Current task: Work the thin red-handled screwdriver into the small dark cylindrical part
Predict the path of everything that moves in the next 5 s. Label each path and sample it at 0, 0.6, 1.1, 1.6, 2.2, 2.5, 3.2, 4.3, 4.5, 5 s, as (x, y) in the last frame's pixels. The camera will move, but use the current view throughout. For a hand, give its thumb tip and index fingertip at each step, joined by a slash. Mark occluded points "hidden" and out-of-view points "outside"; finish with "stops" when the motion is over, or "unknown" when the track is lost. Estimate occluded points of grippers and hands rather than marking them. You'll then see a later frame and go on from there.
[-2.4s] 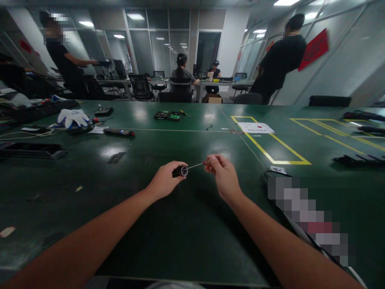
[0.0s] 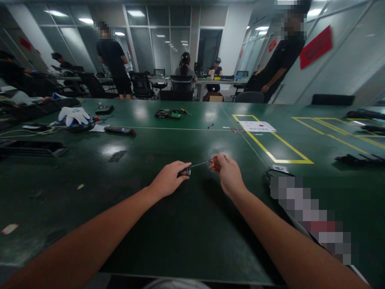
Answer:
right hand: (217, 151)/(214, 158) (214, 152)/(210, 156) (211, 155)/(205, 160) (216, 154)/(213, 159) (212, 153)/(208, 156) (211, 155)/(205, 160) (215, 152)/(213, 159) (210, 156)/(205, 158) (212, 154)/(208, 159) (217, 151)/(214, 158)

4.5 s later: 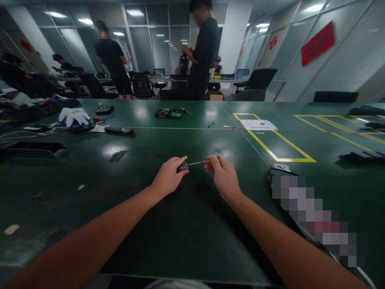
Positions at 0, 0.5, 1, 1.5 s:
small dark cylindrical part with silver rim: (183, 166) (183, 169) (187, 173) (191, 177)
small round metal insert: hidden (201, 180) (201, 180) (194, 176)
left hand: (187, 170)/(190, 156) (186, 174)/(190, 162) (199, 184)/(205, 175) (197, 181)/(196, 178)
right hand: (213, 153)/(208, 158) (217, 151)/(214, 158) stops

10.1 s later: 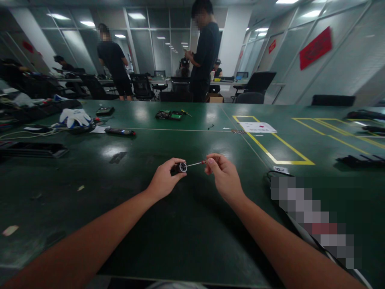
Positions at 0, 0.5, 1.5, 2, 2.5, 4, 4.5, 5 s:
small dark cylindrical part with silver rim: (181, 168) (181, 166) (183, 169) (180, 166) (180, 167) hidden (174, 165) (174, 176)
left hand: (185, 174)/(185, 162) (184, 173)/(186, 161) (185, 175)/(188, 163) (184, 173)/(186, 161) (184, 173)/(186, 161) (191, 180)/(195, 170) (180, 168)/(181, 164) (180, 179)/(180, 171)
right hand: (208, 158)/(206, 158) (211, 156)/(207, 159) (211, 155)/(207, 159) (211, 155)/(208, 158) (210, 157)/(206, 159) (218, 154)/(215, 159) stops

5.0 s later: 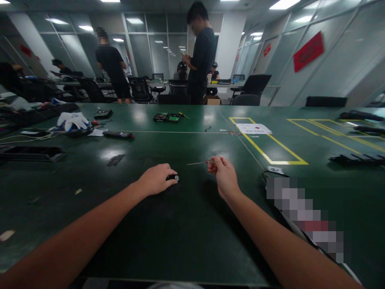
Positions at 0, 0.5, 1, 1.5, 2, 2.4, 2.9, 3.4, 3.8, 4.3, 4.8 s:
small dark cylindrical part with silver rim: (171, 177) (161, 163) (85, 158) (42, 168) (43, 173) (41, 173) (43, 172) (74, 165) (98, 160) (174, 164) (180, 171)
left hand: (177, 180)/(178, 173) (170, 163)/(171, 165) (89, 151)/(90, 150) (46, 167)/(46, 158) (45, 171)/(44, 163) stops
right hand: (214, 155)/(211, 159) (213, 155)/(211, 159) (213, 155)/(211, 159) (213, 156)/(210, 160) (212, 156)/(210, 160) (212, 156)/(209, 160) (212, 156)/(209, 160) (212, 155)/(209, 160) (205, 157)/(203, 160) (214, 154)/(210, 159) (207, 157)/(203, 160)

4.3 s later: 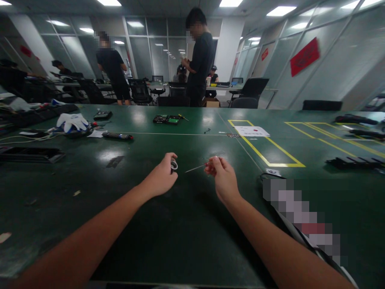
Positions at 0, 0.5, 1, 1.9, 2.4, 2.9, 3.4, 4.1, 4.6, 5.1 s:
small dark cylindrical part with silver rim: (173, 165) (179, 172) (176, 171) (176, 170) (178, 173) (179, 172) (178, 171) (176, 169) stops
left hand: (175, 171)/(176, 157) (182, 179)/(184, 168) (180, 176)/(181, 165) (180, 176)/(182, 165) (180, 179)/(184, 169) (181, 178)/(184, 167) (181, 177)/(182, 166) (179, 175)/(181, 164) stops
right hand: (213, 156)/(209, 161) (206, 159)/(202, 162) (205, 160)/(201, 162) (206, 160)/(201, 164) (207, 159)/(204, 165) (207, 159)/(203, 163) (206, 159)/(202, 162) (204, 161)/(202, 162) stops

